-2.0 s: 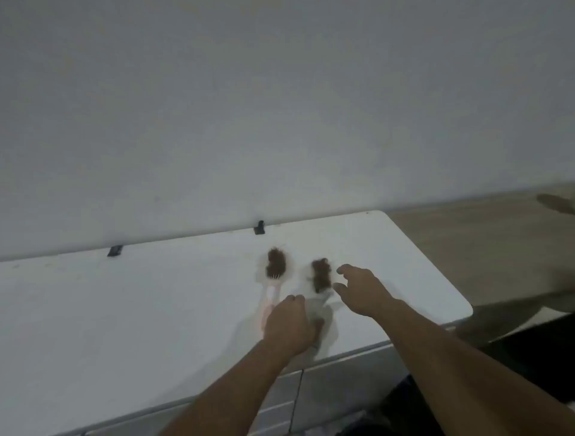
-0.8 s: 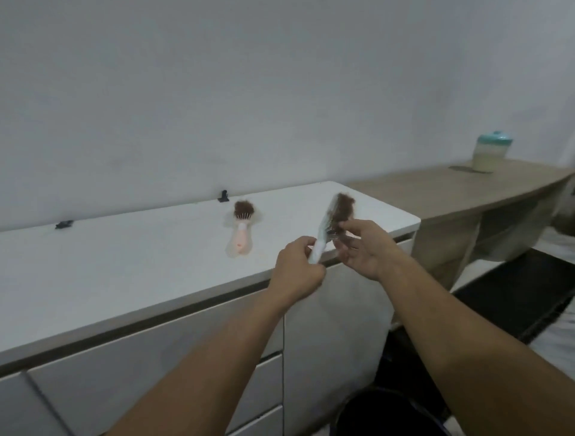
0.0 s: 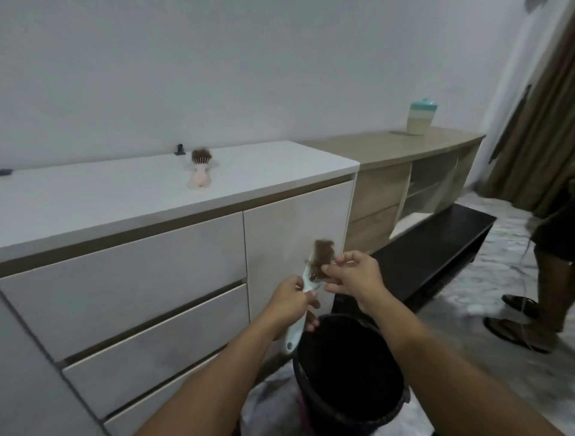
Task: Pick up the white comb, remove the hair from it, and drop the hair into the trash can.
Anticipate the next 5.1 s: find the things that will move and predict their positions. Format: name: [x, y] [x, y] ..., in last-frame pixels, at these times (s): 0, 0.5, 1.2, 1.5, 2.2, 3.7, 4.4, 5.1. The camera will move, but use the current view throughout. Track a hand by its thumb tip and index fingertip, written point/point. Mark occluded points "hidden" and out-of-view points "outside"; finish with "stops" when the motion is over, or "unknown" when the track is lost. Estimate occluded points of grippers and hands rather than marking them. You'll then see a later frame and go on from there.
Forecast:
white comb: [306, 289] [314, 333] [337, 363] [338, 360] [335, 356] [319, 340] stops
brown hair clump: [323, 257] [334, 312] [348, 342] [349, 357] [354, 356] [350, 341] stops
left hand: [315, 291]/[312, 291] [328, 337]/[324, 336] [343, 347]/[334, 365] [343, 356]/[334, 371] [349, 359]/[333, 370] [329, 339]/[317, 359] [335, 343]/[319, 361] [335, 343]/[320, 359]
right hand: [323, 269]/[335, 264] [337, 334]/[336, 324] [356, 350]/[356, 334] [353, 352]/[345, 344] [349, 338]/[352, 328] [362, 345]/[362, 341] stops

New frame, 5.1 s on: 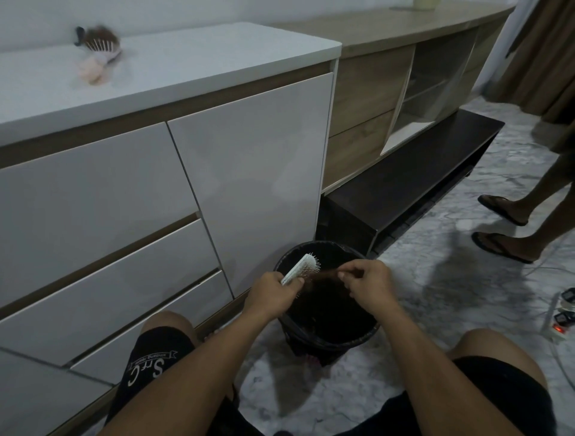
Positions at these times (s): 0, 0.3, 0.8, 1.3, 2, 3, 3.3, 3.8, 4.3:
white comb: [290, 276] [279, 280] [274, 272] [271, 258] [307, 272] [300, 277] [300, 277] [305, 283] [310, 287]
brown hair clump: [324, 277] [359, 260] [357, 279] [364, 299] [323, 269] [345, 264] [337, 281] hidden hidden
left hand: [304, 277]/[289, 294] [289, 280]/[279, 295] [284, 273]/[271, 288] [280, 256]/[268, 269] [306, 273]/[311, 283] [295, 283]/[304, 283] [295, 283]/[304, 283] [305, 284]/[313, 287] [311, 284]/[320, 288]
right hand: [339, 273]/[336, 271] [376, 254]/[371, 250] [376, 276]/[372, 275] [387, 291]/[386, 292] [321, 278]/[325, 265] [354, 263]/[351, 260] [349, 281]/[342, 278] [315, 281]/[318, 263] [322, 275]/[319, 272]

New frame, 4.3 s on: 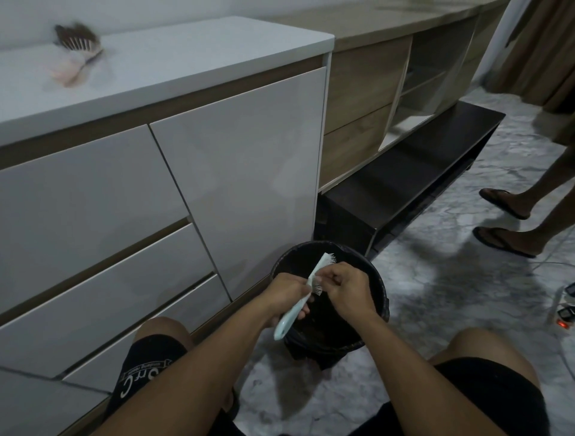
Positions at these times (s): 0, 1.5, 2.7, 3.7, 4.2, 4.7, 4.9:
left hand: [307, 289]/[316, 293] [317, 304]/[317, 299] [298, 296]/[305, 305] [294, 308]/[290, 303] [301, 308]/[293, 312] [303, 304]/[298, 317] [294, 303]/[287, 317]
right hand: [319, 279]/[315, 276] [343, 260]/[342, 263] [330, 270]/[331, 267] [320, 279]/[327, 285] [306, 293]/[305, 282] [313, 291]/[310, 283] [332, 277]/[327, 270]

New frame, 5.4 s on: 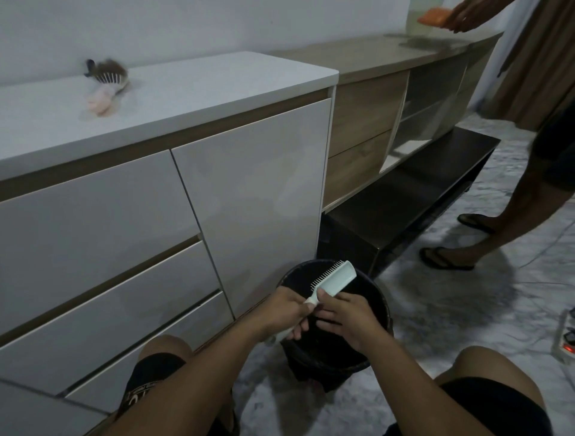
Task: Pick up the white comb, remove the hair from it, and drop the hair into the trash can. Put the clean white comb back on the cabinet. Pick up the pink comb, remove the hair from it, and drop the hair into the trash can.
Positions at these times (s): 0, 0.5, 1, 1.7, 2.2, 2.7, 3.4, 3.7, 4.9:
white comb: [314, 298] [314, 315] [312, 316] [324, 308] [319, 300] [303, 220] [95, 67] [33, 79] [36, 103]
pink comb: [106, 92] [106, 92] [106, 92] [106, 92] [106, 92] [106, 92] [106, 92] [106, 92] [99, 77]
left hand: [311, 305]/[309, 323] [312, 320]/[310, 334] [307, 320]/[308, 333] [321, 317]/[321, 329] [305, 315]/[312, 319] [288, 249]/[284, 237] [82, 75]/[61, 99] [14, 74]/[5, 89] [97, 75]/[86, 78]
right hand: [317, 293]/[315, 298] [351, 286]/[349, 300] [348, 287]/[346, 282] [338, 283]/[353, 278] [333, 281]/[334, 285] [312, 198]/[323, 191] [77, 26]/outside [25, 51]/[41, 39] [115, 66]/[108, 57]

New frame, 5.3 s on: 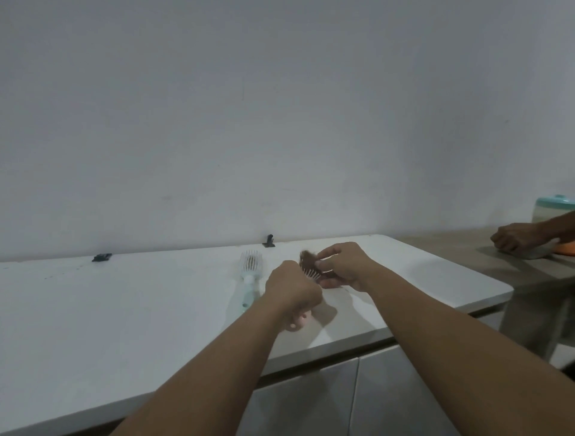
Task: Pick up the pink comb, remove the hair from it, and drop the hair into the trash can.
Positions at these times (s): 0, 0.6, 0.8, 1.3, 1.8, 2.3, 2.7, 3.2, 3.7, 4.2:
pink comb: [308, 284] [379, 328] [415, 380] outside outside outside outside outside outside outside
brown hair clump: [309, 263] [406, 284] [442, 327] outside outside outside outside outside outside outside
left hand: [306, 300]/[309, 295] [382, 376]/[396, 341] [440, 388]/[440, 381] outside outside outside outside outside outside outside
right hand: [319, 269]/[319, 261] [407, 306]/[400, 299] [446, 359]/[432, 345] outside outside outside outside outside outside outside

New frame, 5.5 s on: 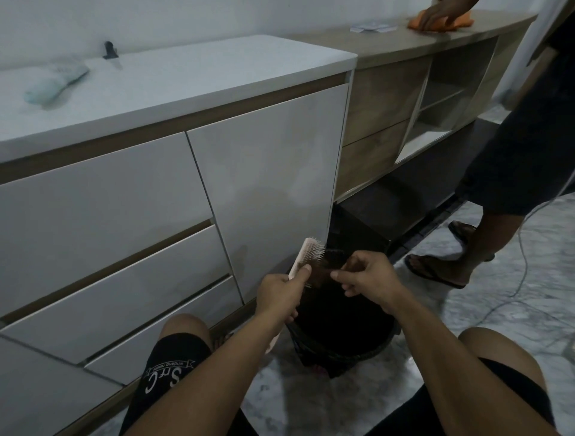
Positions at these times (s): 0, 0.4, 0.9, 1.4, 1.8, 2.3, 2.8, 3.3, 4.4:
pink comb: [295, 274] [297, 279] [294, 277] [292, 276] [302, 269] [294, 277] [314, 283] [313, 281] [325, 280]
brown hair clump: [323, 272] [329, 272] [329, 271] [320, 278] [331, 286] [344, 259] [352, 274] [360, 270] hidden
left hand: [310, 264]/[302, 293] [313, 267]/[308, 293] [303, 270]/[299, 296] [302, 269]/[297, 293] [316, 263]/[306, 291] [300, 264]/[300, 282] [318, 280]/[317, 288] [314, 280]/[313, 286] [326, 280]/[328, 283]
right hand: [332, 275]/[343, 275] [321, 287]/[333, 268] [338, 271]/[340, 267] [329, 279]/[329, 274] [323, 283]/[328, 260] [350, 265]/[353, 261] [346, 270]/[349, 267] [359, 271]/[355, 268] [334, 265]/[346, 257]

